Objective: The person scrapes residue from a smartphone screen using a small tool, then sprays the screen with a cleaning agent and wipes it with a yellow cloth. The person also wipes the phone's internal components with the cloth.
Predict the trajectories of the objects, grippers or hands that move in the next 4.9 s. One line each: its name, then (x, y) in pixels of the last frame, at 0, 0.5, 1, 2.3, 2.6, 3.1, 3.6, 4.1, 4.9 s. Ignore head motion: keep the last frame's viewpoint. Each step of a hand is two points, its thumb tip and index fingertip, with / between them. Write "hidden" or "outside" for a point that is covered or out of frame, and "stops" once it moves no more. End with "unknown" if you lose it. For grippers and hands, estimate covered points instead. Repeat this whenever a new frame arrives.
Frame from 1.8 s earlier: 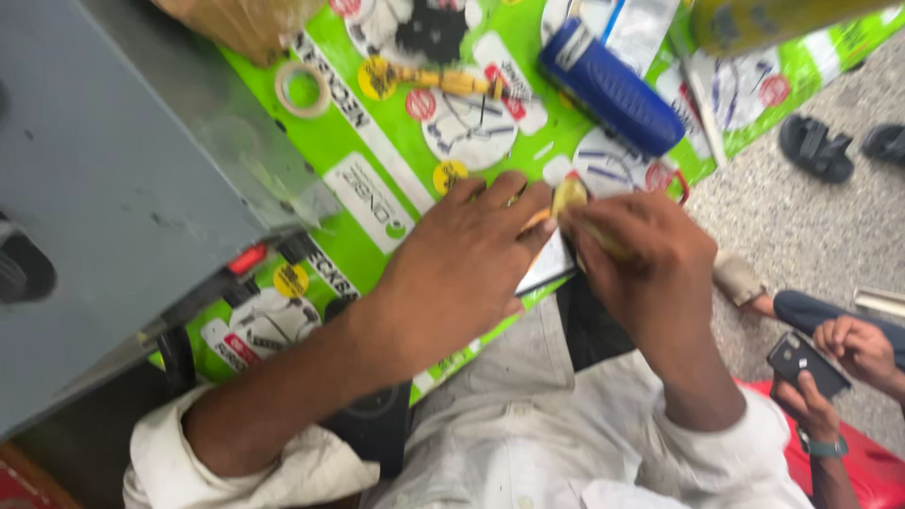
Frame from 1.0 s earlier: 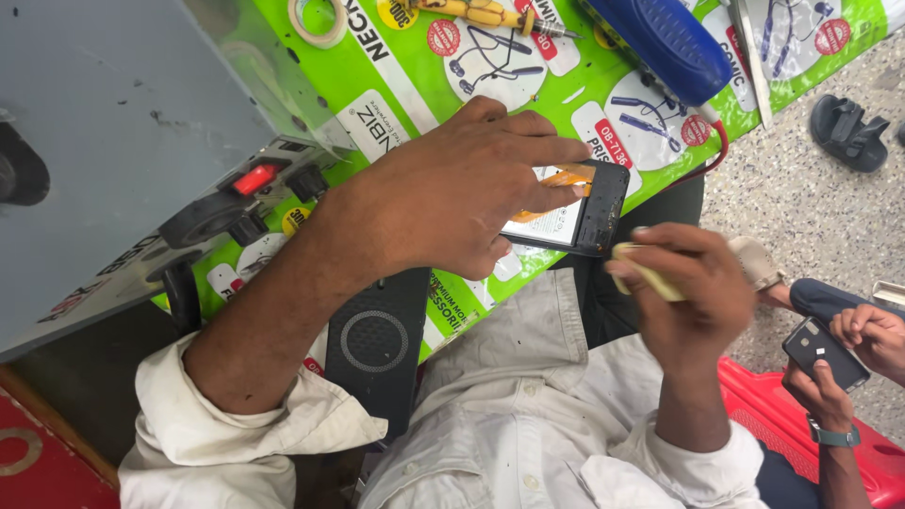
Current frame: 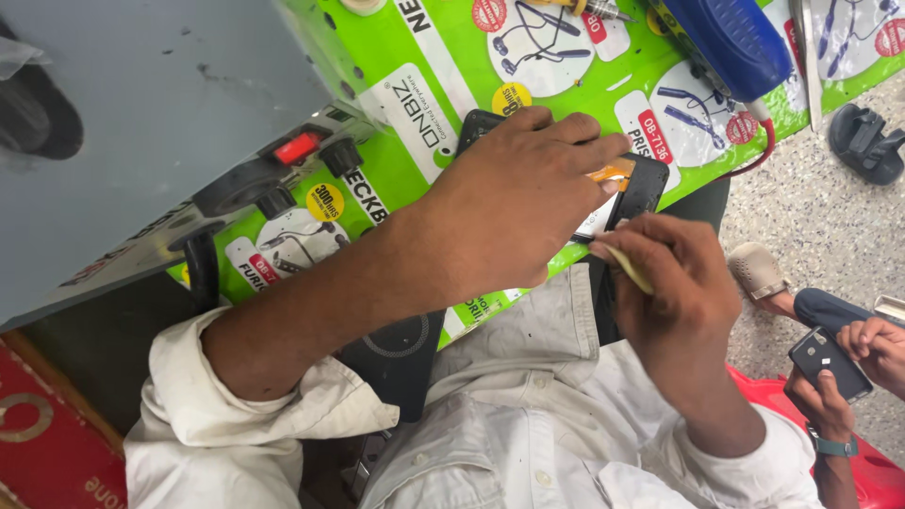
opened black smartphone: (561, 177) (561, 183) (561, 177) (561, 175) (564, 175) (560, 176) (562, 173) (561, 184) (554, 198)
yellow cloth: (628, 266) (675, 261) (622, 236) (588, 237) (614, 235) (609, 240) (572, 247) (735, 251) (696, 245)
left hand: (550, 242)/(614, 178) (535, 235)/(622, 184) (577, 209)/(589, 175) (547, 204)/(605, 178) (520, 227)/(611, 157) (551, 214)/(610, 168) (557, 206)/(589, 179) (557, 204)/(607, 169) (517, 238)/(616, 197)
right hand: (612, 235)/(616, 218) (661, 278)/(649, 245) (616, 250)/(612, 216) (604, 252)/(573, 217) (620, 236)/(599, 205) (598, 240)/(592, 206) (591, 250)/(577, 212) (735, 233)/(751, 231) (698, 246)/(730, 216)

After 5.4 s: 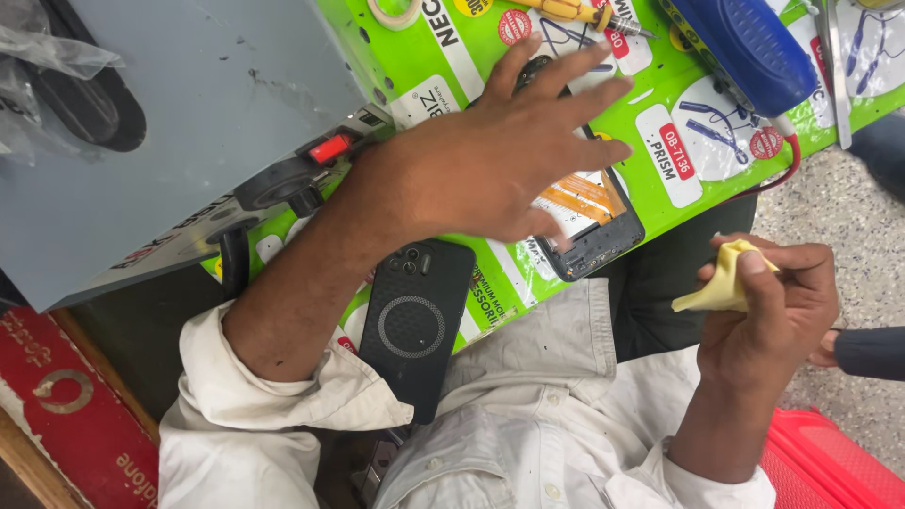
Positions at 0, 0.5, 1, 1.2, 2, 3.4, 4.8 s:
yellow cloth: (725, 280) (718, 276) (689, 265) (672, 250) (601, 200) (706, 133) (621, 229)
left hand: (548, 244)/(624, 153) (549, 273)/(652, 108) (516, 258)/(620, 167) (518, 247)/(610, 158) (523, 242)/(646, 58) (562, 111)/(619, 45) (642, 157)/(684, 97)
right hand: (751, 253)/(761, 262) (737, 254)/(757, 258) (669, 254)/(688, 246) (660, 242)/(675, 226) (622, 206)/(618, 183) (716, 167)/(707, 128) (642, 238)/(636, 219)

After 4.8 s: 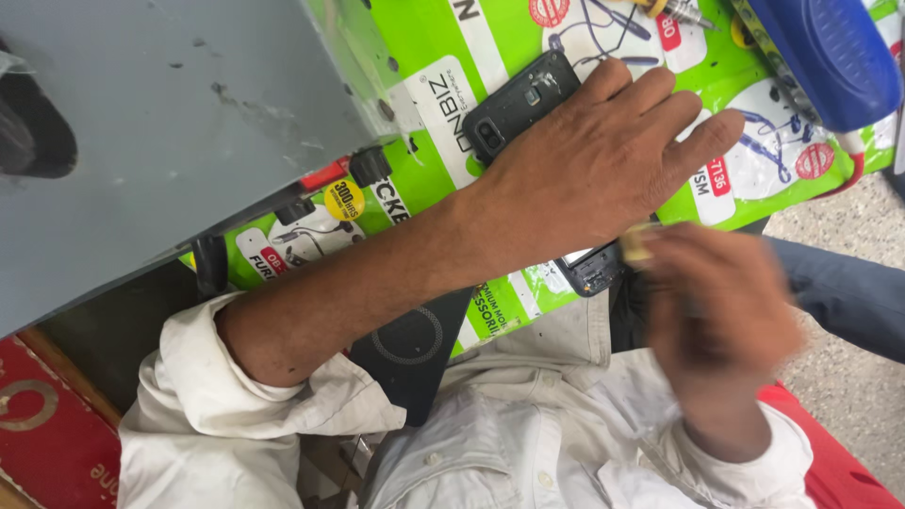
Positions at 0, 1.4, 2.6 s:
yellow cloth: (641, 246) (660, 222) (707, 270)
left hand: (674, 166)/(737, 106) (667, 168)/(729, 103) (638, 181)/(700, 103)
right hand: (662, 256)/(660, 240) (670, 253)/(639, 226) (682, 245)/(712, 246)

